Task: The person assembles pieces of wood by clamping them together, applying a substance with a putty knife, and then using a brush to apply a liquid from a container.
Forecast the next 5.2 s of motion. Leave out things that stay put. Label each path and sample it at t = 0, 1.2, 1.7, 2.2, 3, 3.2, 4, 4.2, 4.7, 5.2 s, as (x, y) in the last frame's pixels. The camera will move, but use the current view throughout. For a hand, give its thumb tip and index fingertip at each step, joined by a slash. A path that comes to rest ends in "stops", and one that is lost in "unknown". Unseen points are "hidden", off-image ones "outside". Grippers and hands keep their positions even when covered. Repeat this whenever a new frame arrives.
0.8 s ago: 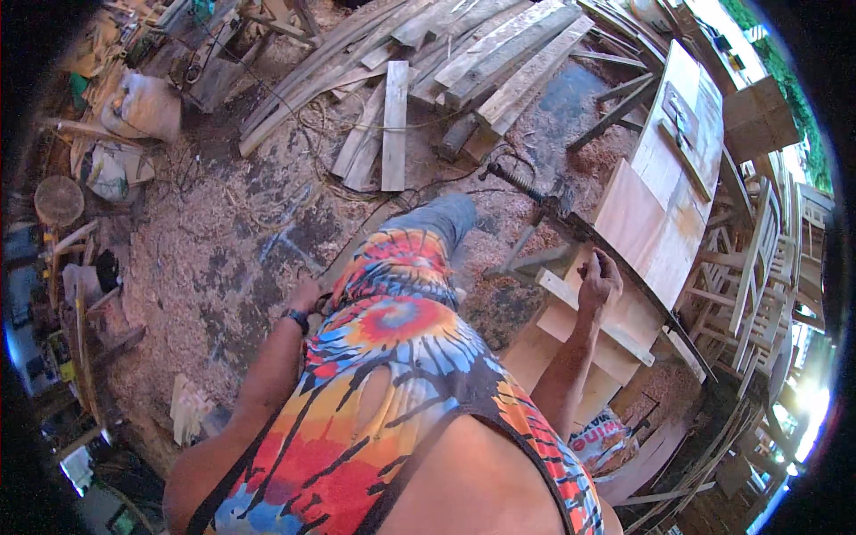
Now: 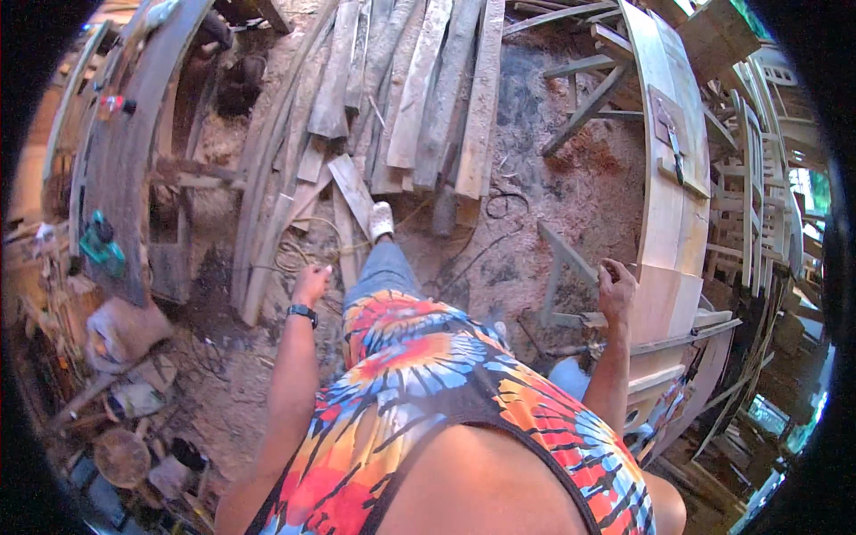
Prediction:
hammer with orange and black handle: hidden outside outside outside outside (537, 14) (449, 198) hidden hidden hidden
left hand: (329, 267)/(328, 275) outside outside outside outside outside (444, 176)/(452, 180) (402, 230)/(410, 235) (402, 361)/(411, 357) (466, 429)/(477, 427)
right hand: (604, 266)/(607, 258) (540, 95)/(539, 101) (498, 106)/(488, 108) (402, 13)/(391, 11) (342, 5)/(336, 9) (362, 37)/(365, 45) (212, 96)/(221, 87) (205, 134)/(211, 124) (226, 350)/(224, 341) (318, 446)/(312, 441)

